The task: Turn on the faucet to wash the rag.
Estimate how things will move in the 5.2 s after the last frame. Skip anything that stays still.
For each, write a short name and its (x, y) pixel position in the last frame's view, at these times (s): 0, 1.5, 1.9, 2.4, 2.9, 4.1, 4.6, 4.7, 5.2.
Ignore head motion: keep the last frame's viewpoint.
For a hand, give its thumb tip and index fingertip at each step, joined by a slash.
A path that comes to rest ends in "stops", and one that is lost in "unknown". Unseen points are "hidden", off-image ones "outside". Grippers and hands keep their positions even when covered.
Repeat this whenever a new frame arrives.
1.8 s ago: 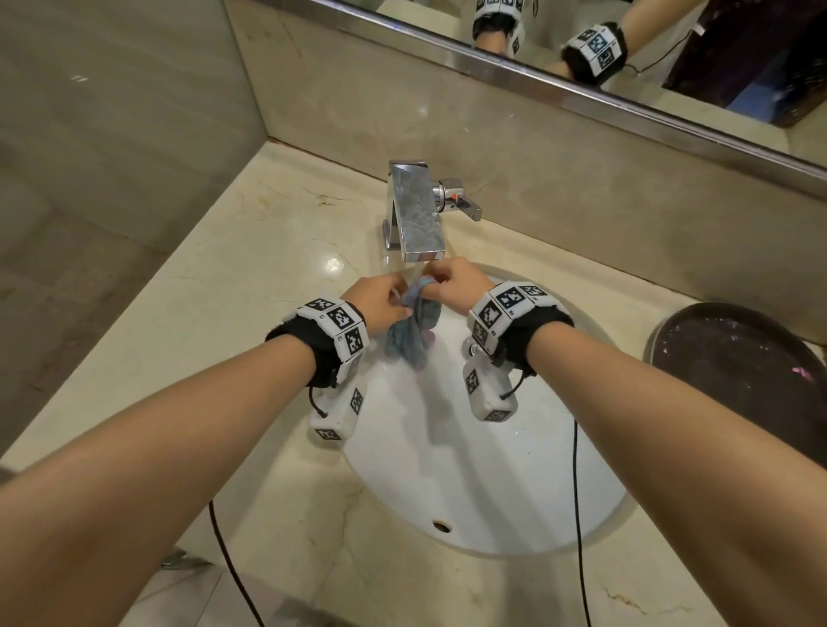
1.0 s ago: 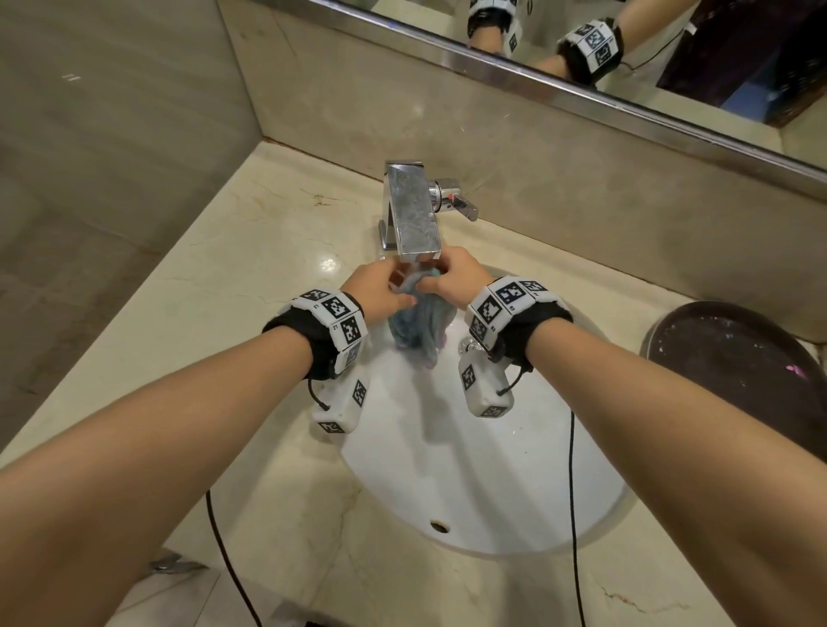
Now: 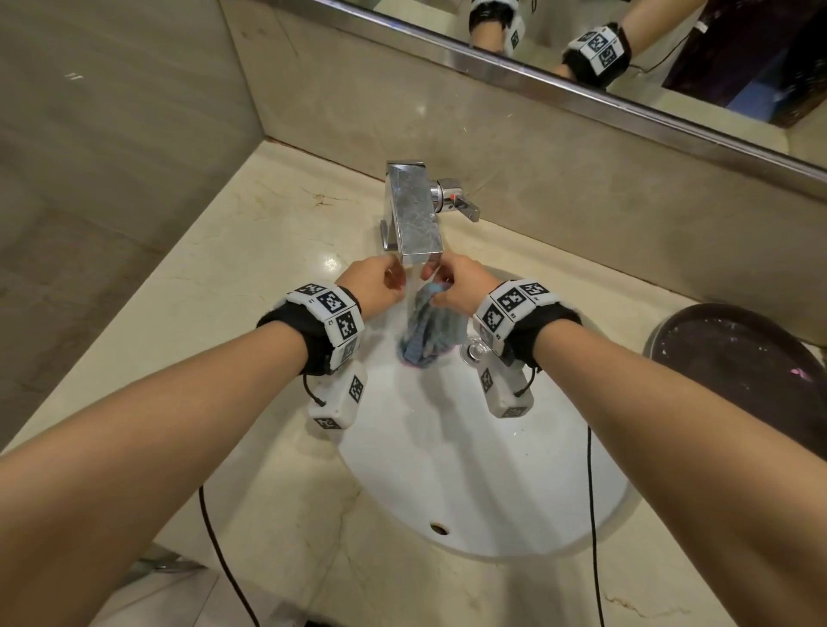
blue and pink zigzag rag: (429, 326) (420, 326) (408, 325) (410, 324) (413, 322) (416, 324) stops
left hand: (402, 291)/(399, 281) (407, 292)/(391, 291) (398, 297)/(398, 288) (393, 309)/(382, 306) (389, 286)/(380, 277) (402, 290)/(400, 280) (390, 290)/(385, 291) (391, 293)/(381, 291) (405, 278)/(405, 275)
right hand: (434, 295)/(425, 276) (430, 290)/(430, 287) (420, 302)/(423, 288) (422, 296)/(416, 289) (440, 309)/(443, 302) (426, 303)/(430, 298) (436, 300)/(436, 303) (428, 291)/(429, 299) (431, 319)/(435, 311)

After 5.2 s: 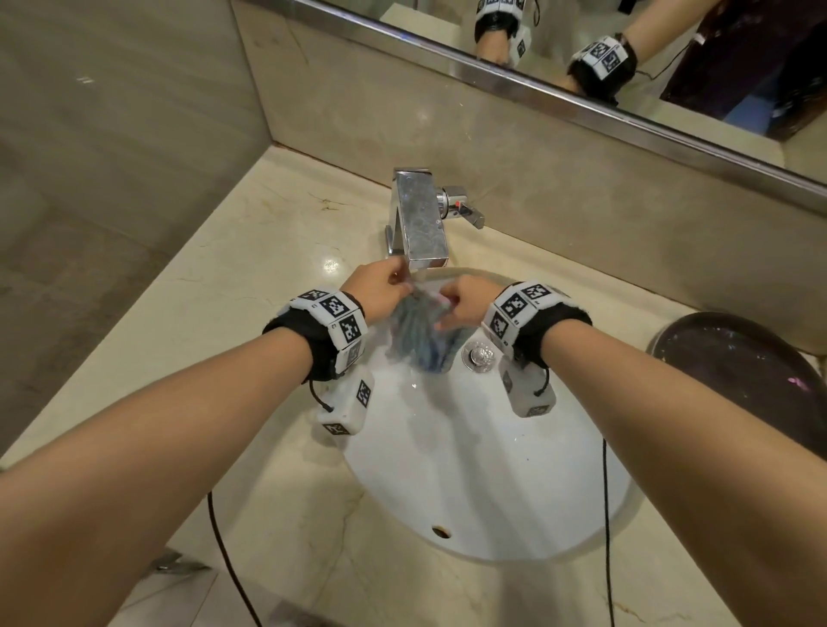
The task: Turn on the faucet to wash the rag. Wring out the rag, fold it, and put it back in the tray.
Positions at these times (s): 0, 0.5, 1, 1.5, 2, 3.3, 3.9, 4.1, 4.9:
blue and pink zigzag rag: (424, 330) (409, 330) (421, 333) (401, 340) (441, 346) (539, 339) (545, 314) (529, 314) (509, 316)
left hand: (411, 283)/(410, 280) (379, 312)/(378, 308) (415, 307)/(410, 303) (408, 300)/(406, 303) (445, 310)/(446, 307) (533, 377)/(520, 337) (554, 303)/(554, 290) (539, 294)/(551, 282) (523, 363)/(516, 308)
right hand: (435, 324)/(439, 315) (427, 300)/(429, 301) (438, 280)/(437, 272) (470, 234)/(473, 220) (454, 334)/(438, 309) (533, 285)/(538, 277) (552, 341)/(538, 309) (530, 338)/(514, 311) (527, 302)/(530, 288)

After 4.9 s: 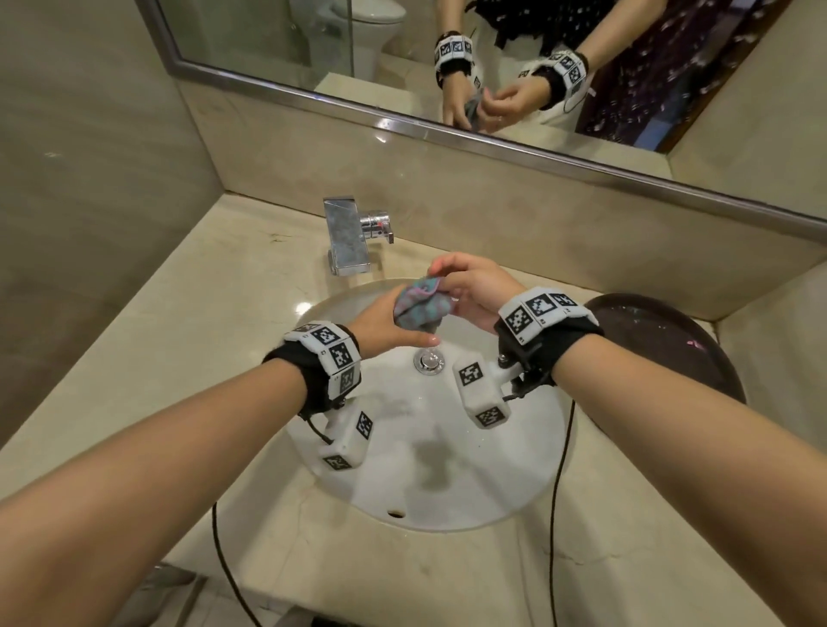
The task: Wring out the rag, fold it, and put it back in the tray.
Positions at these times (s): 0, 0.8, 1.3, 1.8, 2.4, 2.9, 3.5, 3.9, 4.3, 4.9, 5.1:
blue and pink zigzag rag: (423, 304) (433, 317) (435, 309) (438, 301) (442, 300) (456, 301) (443, 294) (439, 307) (434, 306) (442, 270) (440, 293)
left hand: (438, 341)/(433, 300) (433, 343)/(431, 341) (435, 308)/(441, 297) (441, 325)/(441, 319) (431, 294)/(422, 289) (448, 315)/(454, 279) (454, 302)/(445, 307) (436, 309)/(423, 287) (425, 286)/(419, 279) (438, 278)/(438, 279) (453, 290)/(451, 295)
right hand: (436, 291)/(431, 276) (436, 316)/(423, 298) (439, 329)/(436, 329) (445, 327)/(437, 261) (445, 316)/(445, 328) (450, 333)/(462, 327) (449, 313)/(442, 285) (447, 307)/(447, 308) (423, 339)/(444, 328) (451, 301)/(454, 237) (454, 314)/(439, 272)

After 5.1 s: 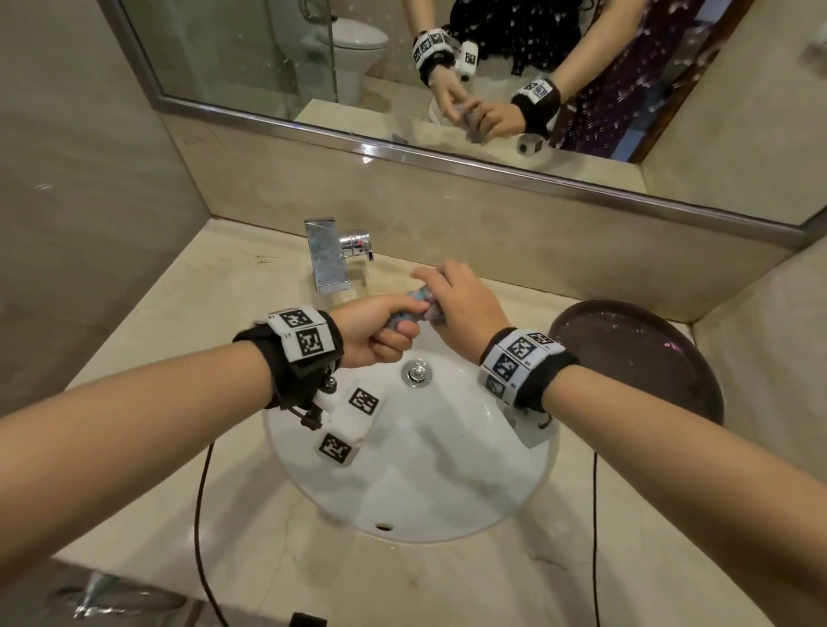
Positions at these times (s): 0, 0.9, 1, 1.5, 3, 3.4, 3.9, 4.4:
blue and pink zigzag rag: (416, 306) (427, 306) (426, 307) (424, 329) (126, 383) (36, 385) outside outside
left hand: (427, 303)/(424, 308) (400, 293)/(402, 280) (379, 317)/(390, 299) (407, 310)/(398, 305) (96, 355)/(73, 366) outside outside outside
right hand: (431, 326)/(415, 287) (410, 328)/(415, 318) (404, 326)/(408, 320) (419, 346)/(423, 351) (142, 332)/(187, 353) (47, 365)/(56, 335) (19, 373)/(60, 354) (35, 280)/(60, 271)

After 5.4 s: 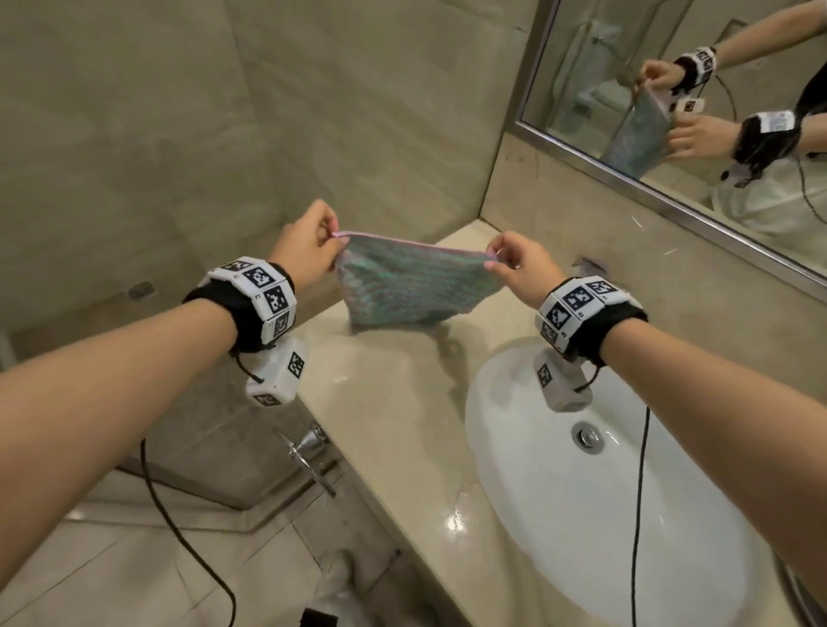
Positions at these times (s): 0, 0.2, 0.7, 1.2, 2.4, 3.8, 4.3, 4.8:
blue and pink zigzag rag: (413, 281) (413, 331) (407, 407) (405, 403) (398, 382) (402, 381) (394, 380) (362, 379)
left hand: (344, 236)/(336, 234) (346, 300)/(339, 299) (350, 421)/(348, 424) (348, 372)/(347, 371) (336, 351)/(336, 354) (346, 409)/(349, 400) (355, 406)/(349, 371) (334, 379)/(335, 379)
right hand: (483, 262)/(484, 258) (474, 315)/(480, 317) (469, 418)/(481, 422) (451, 375)/(447, 375) (444, 336)/(447, 339) (464, 397)/(468, 400) (440, 373)/(440, 364) (352, 376)/(348, 380)

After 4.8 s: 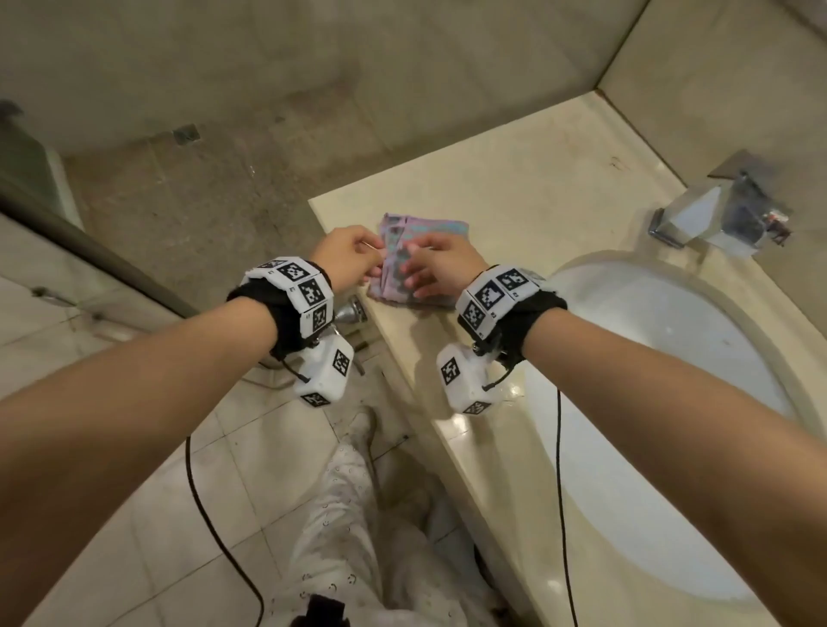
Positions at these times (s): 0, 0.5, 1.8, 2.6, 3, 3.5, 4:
left hand: (383, 251)/(385, 251) (382, 225)/(388, 219) (378, 289)/(378, 284) (356, 280)/(358, 272) (417, 282)/(420, 244) (396, 291)/(394, 232) (396, 286)/(393, 224)
right hand: (407, 250)/(402, 252) (449, 253)/(447, 243) (398, 226)/(397, 226) (406, 204)/(404, 205) (445, 254)/(444, 243) (422, 290)/(429, 227) (417, 291)/(423, 226)

